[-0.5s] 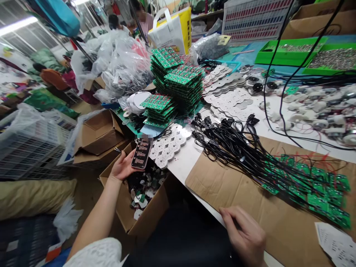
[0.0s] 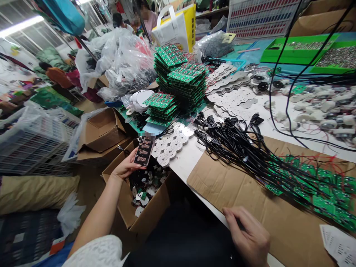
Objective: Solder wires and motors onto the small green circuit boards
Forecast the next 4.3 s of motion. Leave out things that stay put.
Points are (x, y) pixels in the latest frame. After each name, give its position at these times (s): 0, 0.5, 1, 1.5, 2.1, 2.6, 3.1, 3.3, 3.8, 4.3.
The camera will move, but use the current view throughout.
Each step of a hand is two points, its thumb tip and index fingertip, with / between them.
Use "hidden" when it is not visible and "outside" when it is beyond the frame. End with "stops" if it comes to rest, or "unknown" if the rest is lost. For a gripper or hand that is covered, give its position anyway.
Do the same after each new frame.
smartphone in lilac case: (145, 150) (145, 151) (143, 151) (142, 143) (135, 91) (134, 112) (139, 107) (137, 108) (150, 115) (150, 115)
left hand: (140, 166)/(142, 146) (135, 147)/(145, 147) (130, 148)/(144, 147) (128, 136)/(147, 134) (139, 96)/(133, 91) (138, 121)/(134, 113) (145, 116)/(145, 107) (145, 116)/(145, 107) (142, 104)/(139, 97) (236, 169)/(236, 173)

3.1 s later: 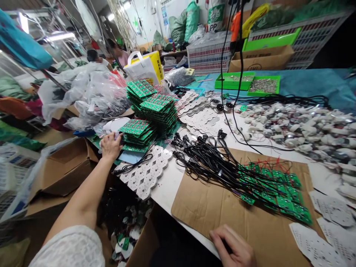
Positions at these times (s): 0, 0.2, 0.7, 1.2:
smartphone in lilac case: (113, 138) (111, 139) (123, 148) (123, 148)
left hand: (122, 143)/(122, 135) (122, 144)/(122, 134) (117, 134)/(113, 128) (215, 187)/(215, 191)
right hand: (214, 231)/(213, 243) (213, 231)/(214, 244) (242, 249)/(239, 260) outside

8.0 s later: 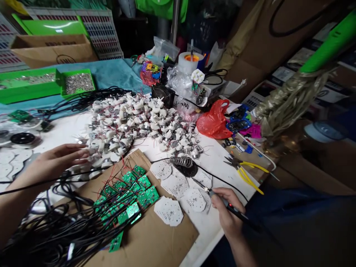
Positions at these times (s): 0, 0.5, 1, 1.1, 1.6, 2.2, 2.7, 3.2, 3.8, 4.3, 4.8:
black soldering iron: (222, 202) (232, 207) (229, 201) (233, 203) (244, 206) (246, 208) (246, 209) (242, 205) (239, 201) (239, 201) (228, 198)
right hand: (214, 193)/(213, 190) (212, 187)/(211, 182) (211, 184)/(209, 180) (217, 185)/(215, 180) (231, 185)/(226, 179) (232, 186)/(228, 180) (231, 186)/(226, 180) (229, 186)/(226, 180) (224, 182)/(221, 177) (221, 183)/(218, 178) (208, 184)/(206, 180)

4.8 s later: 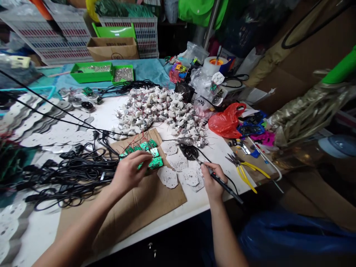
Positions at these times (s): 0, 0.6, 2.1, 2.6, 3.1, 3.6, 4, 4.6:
black soldering iron: (218, 179) (217, 179) (168, 194) (164, 194) (169, 195) (154, 202) (170, 215) (168, 219)
small green circuit board with black cable and red wires: (129, 181) (129, 181) hidden hidden hidden (121, 211) hidden hidden
white octagonal LED plate: (167, 177) (167, 177) (165, 178) (154, 186) (144, 191) stops
white octagonal LED plate: hidden hidden hidden hidden (163, 179) (152, 186) stops
left hand: (149, 160)/(154, 160) (106, 193)/(111, 191) (135, 190)/(139, 186) (137, 189)/(139, 190) (135, 189)/(138, 191) (131, 191)/(133, 194) (132, 199)/(134, 202) (132, 195)/(135, 198)
right hand: (204, 164)/(204, 163) (201, 163)/(206, 161) (161, 187)/(155, 175) (154, 189)/(150, 176) (161, 188)/(154, 180) (142, 200)/(138, 185) (159, 208)/(153, 199) (158, 210)/(150, 205)

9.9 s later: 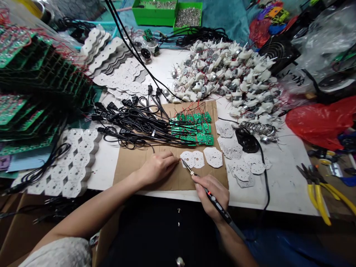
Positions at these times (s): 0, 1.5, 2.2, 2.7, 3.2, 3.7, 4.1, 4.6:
black soldering iron: (209, 194) (225, 197) (224, 195) (224, 196) (223, 195) (286, 206) (281, 179) (276, 175)
small white motor with red wires: hidden hidden (179, 94) (177, 101) (177, 106) stops
left hand: (176, 161)/(176, 162) (180, 93)/(181, 96) (183, 81)/(180, 80) (164, 83)/(165, 85) (169, 150)/(168, 135) (177, 156)/(180, 151) (178, 156)/(177, 159) (177, 156)/(177, 157)
right hand: (199, 183)/(192, 178) (214, 183)/(208, 178) (215, 183)/(207, 178) (213, 182)/(207, 177) (211, 182)/(205, 176) (270, 178)/(263, 166) (270, 160)/(264, 153) (266, 158)/(260, 151)

